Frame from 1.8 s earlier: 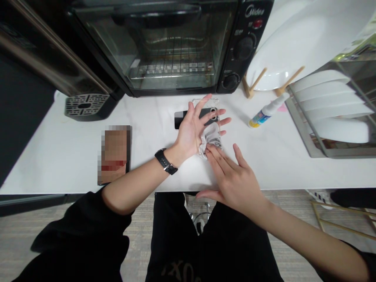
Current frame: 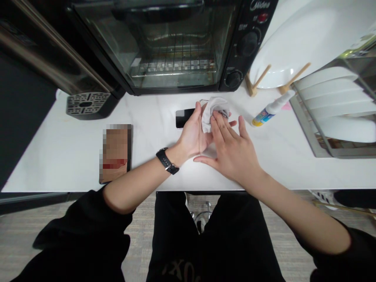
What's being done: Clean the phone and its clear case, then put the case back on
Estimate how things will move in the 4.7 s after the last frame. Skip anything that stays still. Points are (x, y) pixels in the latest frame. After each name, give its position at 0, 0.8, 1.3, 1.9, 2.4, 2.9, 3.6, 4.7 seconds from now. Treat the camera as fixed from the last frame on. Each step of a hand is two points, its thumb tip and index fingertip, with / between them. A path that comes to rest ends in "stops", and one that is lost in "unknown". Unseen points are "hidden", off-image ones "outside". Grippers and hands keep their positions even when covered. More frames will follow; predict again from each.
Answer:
white cleaning wipe: (214, 114) (210, 142) (215, 120) (208, 122) (214, 138) (215, 109) (214, 149) (211, 146)
left hand: (199, 101)/(219, 99) (198, 99)/(216, 97) (199, 98)/(218, 94) (194, 102)/(212, 97) (196, 99)/(214, 95) unknown
right hand: (193, 156)/(209, 117) (192, 205)/(200, 155) (195, 169)/(210, 129) (188, 178)/(195, 131) (201, 184)/(210, 146) (192, 148)/(204, 110) (199, 193)/(206, 156) (190, 198)/(198, 149)

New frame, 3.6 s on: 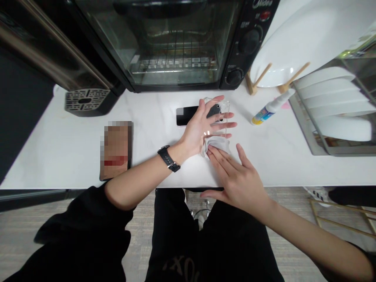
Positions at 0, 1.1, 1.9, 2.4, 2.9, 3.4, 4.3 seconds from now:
white cleaning wipe: (215, 146) (212, 144) (218, 110) (212, 149) (220, 124) (213, 135) (224, 108)
left hand: (205, 96)/(222, 96) (205, 99)/(222, 100) (203, 100)/(223, 97) (207, 97)/(221, 96) (204, 96)/(224, 94) (206, 99)/(223, 98) (204, 98)/(220, 88)
right hand: (200, 190)/(207, 154) (191, 195)/(199, 146) (190, 143)/(210, 108) (192, 195)/(202, 151) (194, 160)/(212, 122) (187, 182)/(200, 135) (211, 121)/(209, 108)

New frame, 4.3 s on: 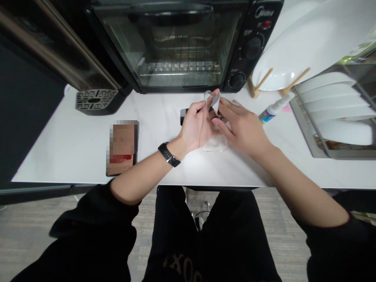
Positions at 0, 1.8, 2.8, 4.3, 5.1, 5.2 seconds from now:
clear phone case: (214, 122) (217, 109) (215, 114) (224, 105) stops
white cleaning wipe: (226, 110) (215, 114) (204, 119) (232, 93) (224, 97) (228, 94)
left hand: (207, 100)/(222, 90) (213, 122)/(224, 117) (212, 123)/(214, 129) (219, 116)/(224, 102) (216, 116)/(220, 113) (218, 117)/(224, 103)
right hand: (213, 122)/(211, 110) (222, 123)/(209, 123) (216, 135)/(199, 126) (229, 112)/(223, 85) (224, 121)/(212, 97) (226, 117)/(218, 89)

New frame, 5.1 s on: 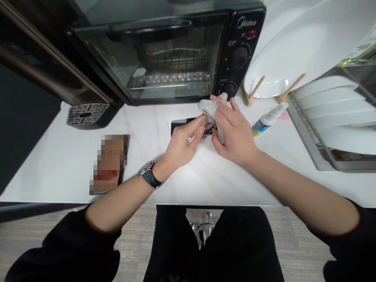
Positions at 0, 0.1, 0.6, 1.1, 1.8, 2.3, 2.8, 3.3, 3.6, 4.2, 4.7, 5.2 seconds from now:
white cleaning wipe: (212, 109) (217, 106) (193, 131) (216, 106) (192, 131) (220, 102) (192, 131) (217, 104) (206, 111) (204, 113) (211, 107) (193, 129)
left hand: (205, 129)/(211, 126) (207, 130)/(214, 115) (201, 134)/(201, 140) (207, 129)/(213, 115) (198, 134)/(201, 138) (207, 130)/(215, 112) (197, 137)/(202, 138) (208, 130)/(213, 112) (206, 129)/(208, 132) (205, 128)/(206, 132) (207, 129)/(211, 124) (196, 134)/(200, 136)
right hand: (215, 133)/(198, 110) (218, 128)/(205, 102) (211, 149)/(187, 134) (217, 130)/(206, 102) (211, 146)/(185, 131) (219, 128)/(208, 98) (209, 152)/(183, 137) (217, 128)/(206, 101) (212, 138)/(195, 113) (213, 136)/(194, 115) (214, 135)/(201, 109) (209, 146)/(186, 133)

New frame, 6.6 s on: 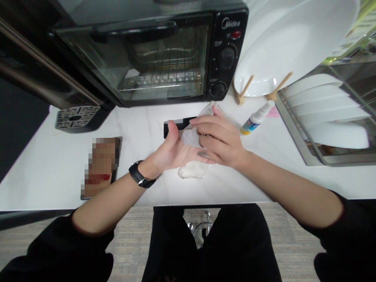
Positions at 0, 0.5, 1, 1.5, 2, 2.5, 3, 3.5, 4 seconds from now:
clear phone case: (200, 143) (199, 152) (206, 125) (195, 130) (202, 124) (195, 130) (200, 123) (192, 134) (199, 124)
white cleaning wipe: (192, 136) (192, 142) (227, 108) (190, 140) (199, 117) (189, 142) (198, 117) (191, 135) (196, 122)
left hand: (170, 113)/(215, 130) (187, 130)/(220, 127) (203, 145)/(213, 115) (196, 139)/(203, 123) (195, 132)/(200, 128) (200, 139)/(199, 119) (193, 131)/(200, 128) (197, 136)/(199, 121) (195, 136)/(200, 131)
right hand: (201, 146)/(193, 146) (202, 158)/(189, 152) (228, 115)/(219, 112) (201, 155)/(179, 152) (208, 134)/(192, 110) (202, 154)/(180, 137) (209, 133)/(193, 110) (200, 152)/(175, 141) (206, 142)/(189, 125)

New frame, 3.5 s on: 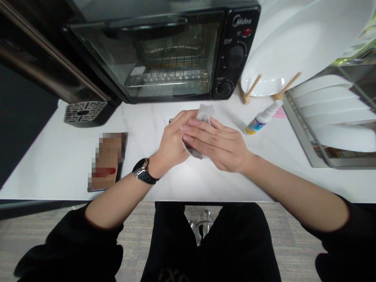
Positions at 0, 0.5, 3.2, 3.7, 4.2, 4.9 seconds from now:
clear phone case: (199, 132) (206, 121) hidden (205, 128) stops
white cleaning wipe: (199, 132) (205, 119) (193, 139) (207, 118) (201, 134) (198, 138)
left hand: (203, 134)/(206, 119) (202, 133)/(207, 128) unknown
right hand: (207, 148)/(185, 136) (213, 140)/(199, 121) (207, 152)/(180, 142) (215, 133)/(198, 111) (212, 145)/(192, 123) (211, 151)/(189, 133)

